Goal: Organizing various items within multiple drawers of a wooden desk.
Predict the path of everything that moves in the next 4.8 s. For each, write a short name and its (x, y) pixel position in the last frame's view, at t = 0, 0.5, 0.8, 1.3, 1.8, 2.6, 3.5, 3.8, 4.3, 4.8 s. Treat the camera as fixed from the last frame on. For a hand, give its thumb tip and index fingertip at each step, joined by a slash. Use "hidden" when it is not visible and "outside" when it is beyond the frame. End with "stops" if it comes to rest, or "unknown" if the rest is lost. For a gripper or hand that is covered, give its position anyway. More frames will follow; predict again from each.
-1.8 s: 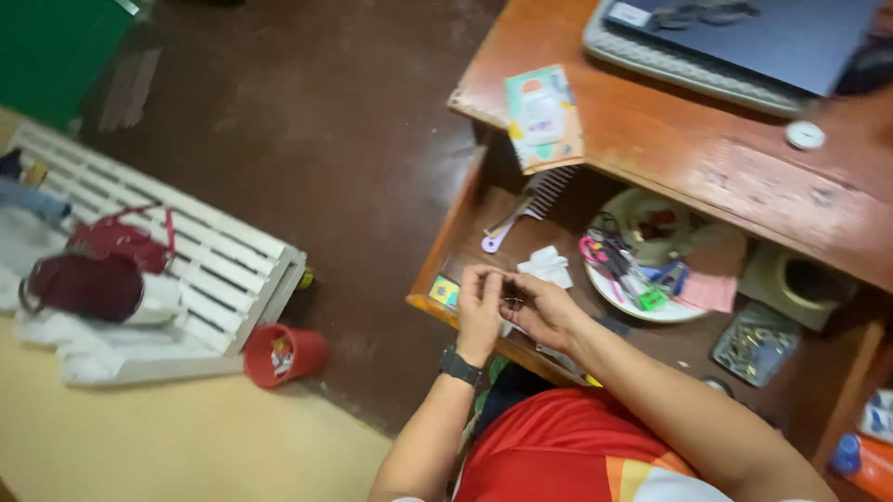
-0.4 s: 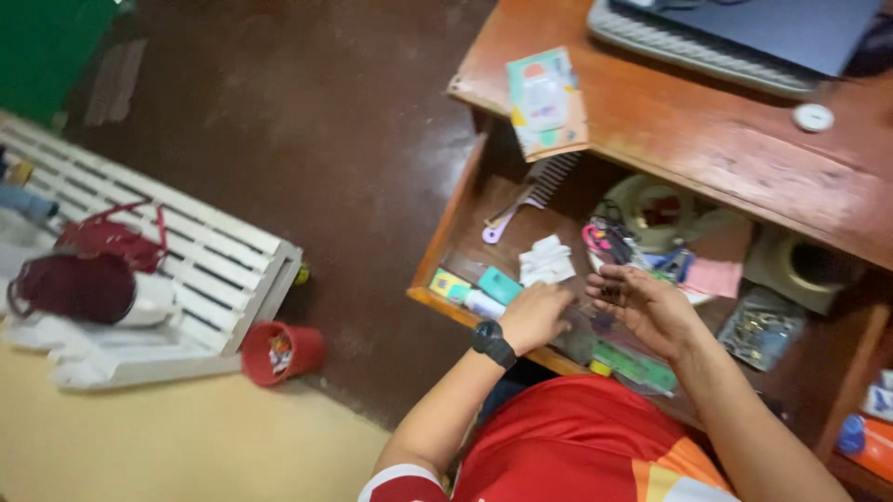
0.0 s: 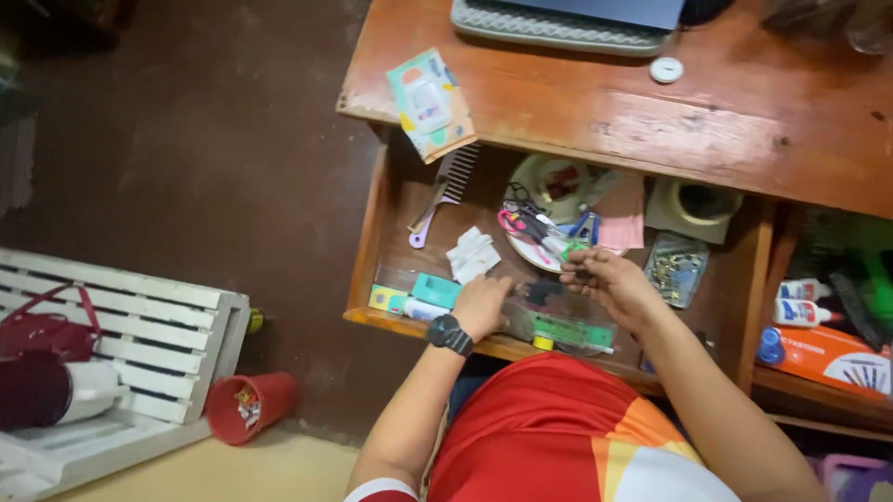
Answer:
long clear and pale green rulers: (523, 318) (523, 318) (519, 314) (520, 311) (513, 288) (512, 231) (402, 229) (411, 233) (371, 234) (338, 226)
clear plastic protractor: hidden (543, 303) (556, 279) (587, 273) (579, 267) (536, 287) (495, 303) (500, 306) (508, 302) (555, 267)
short clear ruler: hidden hidden hidden hidden (553, 327) hidden hidden hidden hidden (492, 223)
left hand: (504, 322)/(505, 293) (524, 305)/(523, 291) (513, 313)/(510, 288) (501, 317)/(510, 305) (514, 307)/(509, 288) (497, 246)/(505, 226) (445, 239)/(440, 225) (457, 246)/(448, 234) (427, 242)/(428, 235) (380, 238)/(385, 225)
right hand: (589, 259)/(573, 258) (546, 313)/(542, 302) (582, 287)/(583, 279) (604, 285)/(603, 280) (597, 282)/(593, 277) (554, 298)/(561, 284) (513, 326)/(518, 303) (513, 325)/(518, 300) (523, 314)/(522, 299) (556, 289)/(548, 279)

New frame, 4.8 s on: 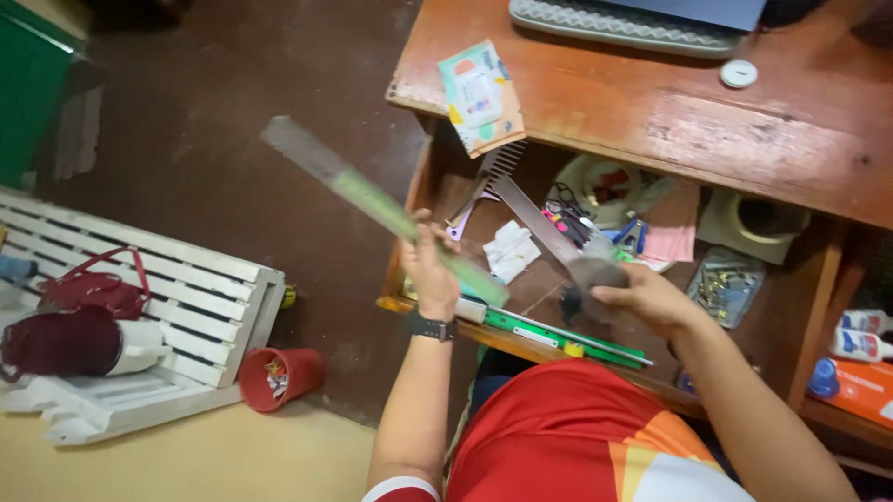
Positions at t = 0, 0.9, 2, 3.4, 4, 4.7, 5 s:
white wet wipe: (511, 251) (511, 251) (511, 251) (529, 275) (426, 250) (451, 268) (463, 276)
long clear and pale green rulers: (386, 212) (361, 220) (396, 220) (314, 222) (327, 232) (336, 228) (295, 229)
clear plastic protractor: (597, 271) (558, 300) (592, 308) stops
short clear ruler: (534, 220) (355, 227) (381, 215) hidden hidden hidden hidden
thin white stick: (569, 336) (569, 336) (559, 290) (376, 244) (351, 248) (353, 246) (345, 248)
left hand: (422, 227)/(428, 215) (400, 231)/(403, 227) (405, 235)/(424, 228) (363, 246)/(375, 242) (365, 253)/(377, 250) (372, 249)/(386, 246) (351, 252)/(363, 245)
right hand: (596, 293)/(587, 282) (569, 312)/(567, 288) (597, 304)/(591, 302) (535, 303)/(525, 292) (428, 286)/(414, 278) (500, 311)/(501, 308) (476, 280)/(468, 274)

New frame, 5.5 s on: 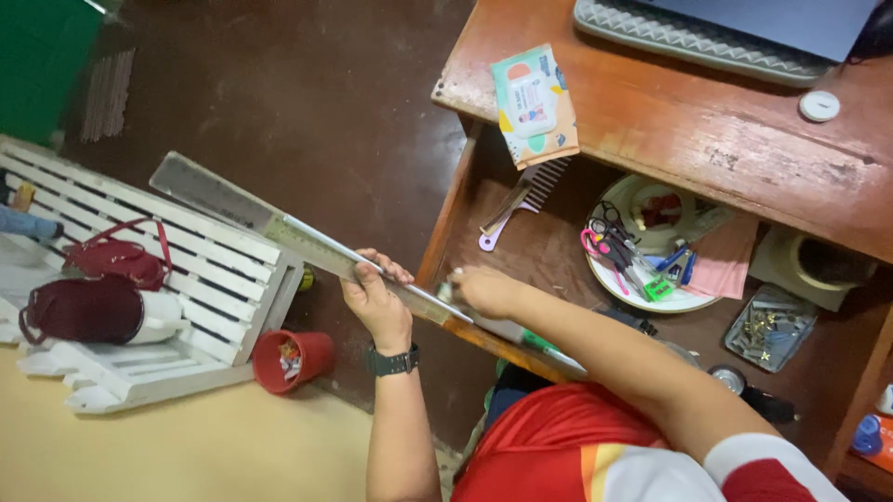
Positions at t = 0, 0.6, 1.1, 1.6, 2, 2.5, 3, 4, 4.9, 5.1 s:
white wet wipe: (449, 287) (515, 287) (455, 287) (523, 320) (534, 245) (496, 246) (558, 309) (589, 295) (575, 285) (527, 282)
long clear and pale green rulers: (300, 240) (319, 231) (334, 223) (360, 220) (404, 228) (387, 208) (440, 242) (482, 206) (488, 247) (479, 246)
thin white stick: (377, 268) (397, 263) (409, 260) (427, 251) (444, 250) (427, 235) (448, 264) hidden (477, 218) (477, 218)
left hand: (362, 266)/(372, 258) (380, 256)/(391, 250) (398, 260)/(405, 251) (424, 257)/(427, 243) (449, 256)/(448, 248) (447, 251)/(443, 245) (449, 287)/(437, 285) (498, 221)/(476, 186) (487, 247)/(496, 241) (477, 254)/(491, 246)
right hand: (463, 303)/(458, 301) (540, 305)/(525, 288) (466, 309)/(464, 305) (542, 333)/(534, 330) (544, 270)/(533, 258) (513, 262)/(495, 251) (579, 326)/(566, 324) (601, 313)/(590, 305) (591, 305)/(578, 296) (544, 307)/(523, 298)

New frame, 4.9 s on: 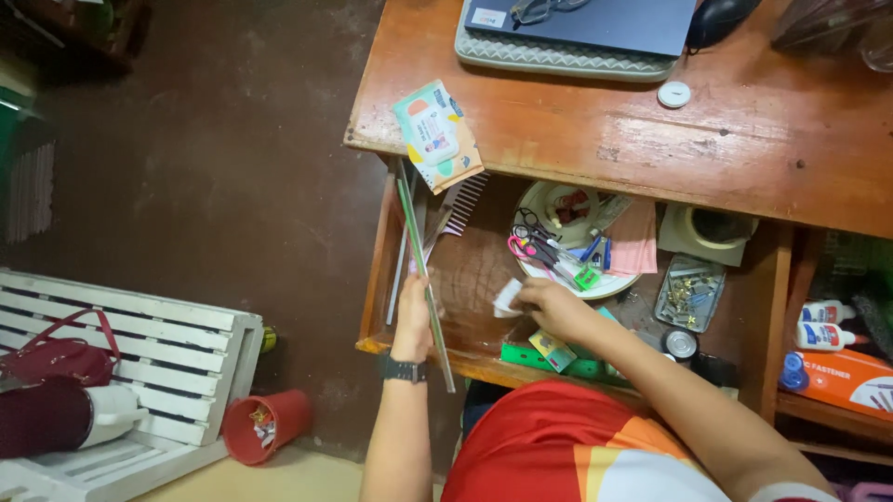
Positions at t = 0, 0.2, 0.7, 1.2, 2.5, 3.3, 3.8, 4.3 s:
white wet wipe: (508, 297) (464, 302) (552, 354) (573, 315) (559, 310) (564, 321) (575, 348) (533, 303)
long clear and pale green rulers: (424, 276) (413, 279) (461, 307) (513, 319) (513, 330) (506, 335) (509, 348) (508, 354)
bright green ruler: (558, 363) (558, 363) (558, 363) hidden (561, 367) (496, 354) (504, 349) (505, 351)
small yellow and teal box: (551, 350) (551, 350) (551, 350) (551, 350) (551, 350) (551, 350) (562, 347) (522, 295)
left hand: (422, 277)/(432, 269) (412, 286)/(426, 275) (465, 295)/(465, 284) (515, 305)/(518, 296) (498, 336)/(501, 336) (479, 331)/(480, 320) (474, 345)/(481, 330) (474, 347)/(476, 332)
right hand: (527, 312)/(514, 306) (485, 323)/(465, 319) (563, 351)/(542, 342) (577, 336)/(568, 319) (564, 328)/(558, 311) (558, 310)/(557, 318) (584, 345)/(572, 330) (537, 316)/(548, 288)

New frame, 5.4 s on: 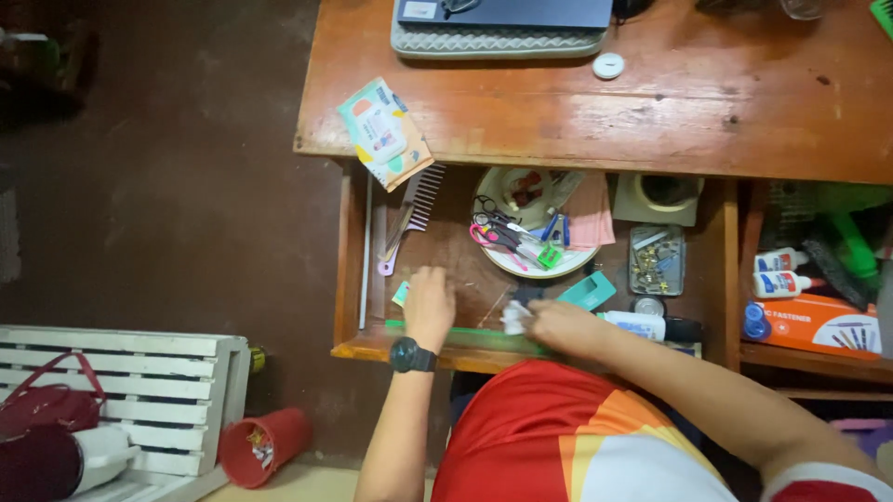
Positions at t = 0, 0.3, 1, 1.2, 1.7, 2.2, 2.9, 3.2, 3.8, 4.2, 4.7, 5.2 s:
white wet wipe: (515, 318) (569, 310) (587, 262) (533, 288) (586, 308) (654, 247) (606, 264) (617, 278) (620, 280) (620, 280) (622, 307) (645, 298)
teal hole punch: (587, 291) (587, 291) (497, 281) (436, 265) stops
small yellow and teal box: (403, 294) (424, 299) stops
small white bottle: (635, 326) (635, 326) (635, 326) (638, 326) (646, 327) (653, 327) (450, 234) (442, 226) stops
black binder clip: hidden hidden hidden hidden hidden hidden (586, 321) (586, 316) (586, 306) (690, 185) hidden hidden
left hand: (449, 284)/(442, 276) (543, 297)/(545, 284) (485, 307)/(482, 286) (423, 288)/(422, 272) (508, 294)/(515, 288) (626, 340)/(629, 313) (445, 246)/(433, 222) (433, 237)/(426, 216) (500, 270)/(505, 250) (557, 310)/(564, 290) (593, 307)/(612, 296) (628, 313)/(623, 284)
right hand: (540, 336)/(537, 331) (586, 334)/(576, 328) (611, 279)/(596, 272) (547, 298)/(539, 288) (593, 314)/(594, 314) (663, 261)/(657, 243) (615, 283)/(600, 274) (585, 320)/(577, 305) (596, 321)/(580, 317) (677, 199)/(685, 179) (683, 274)/(674, 253) (653, 308)/(650, 293)

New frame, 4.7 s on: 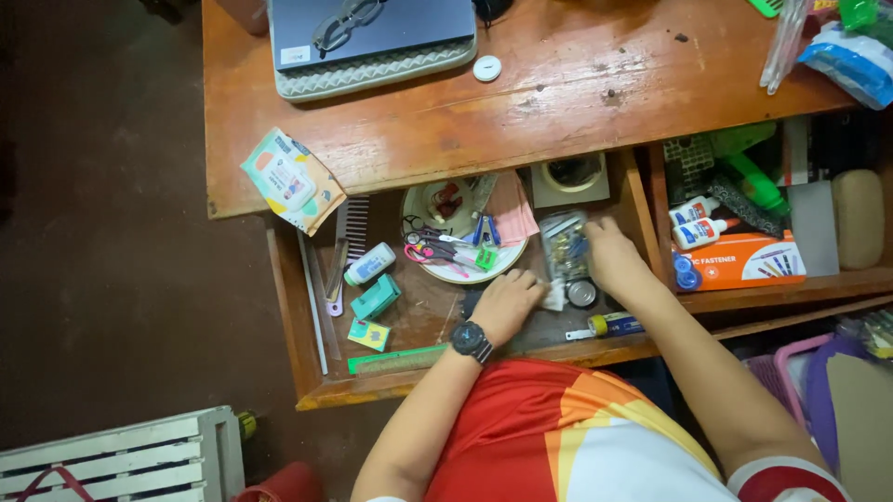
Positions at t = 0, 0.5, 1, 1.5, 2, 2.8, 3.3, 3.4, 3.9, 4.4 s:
white wet wipe: (554, 296) (568, 283) (602, 235) (607, 239) (560, 229) (601, 241) (597, 231) (604, 230) (620, 240) (637, 251)
metal tin of pins and clips: (565, 245) (565, 245) (572, 238) (574, 245) (544, 259) (526, 253) (563, 247) (562, 242) (577, 242) (580, 237)
left hand: (530, 301)/(544, 287) (556, 301)/(546, 274) (577, 286)/(578, 278) (550, 288)/(548, 285) (512, 312)/(516, 299) (503, 302)/(506, 291) (536, 291)/(537, 283) (535, 288)/(536, 280) (551, 280)/(552, 277) (598, 308)/(607, 289)
right hand: (603, 250)/(591, 232) (578, 291)/(574, 277) (603, 262)/(603, 259) (633, 252)/(611, 241) (572, 240)/(572, 234) (603, 272)/(608, 269) (612, 255)/(611, 253) (604, 256)/(602, 247) (620, 292)/(623, 292) (648, 262)/(649, 252)

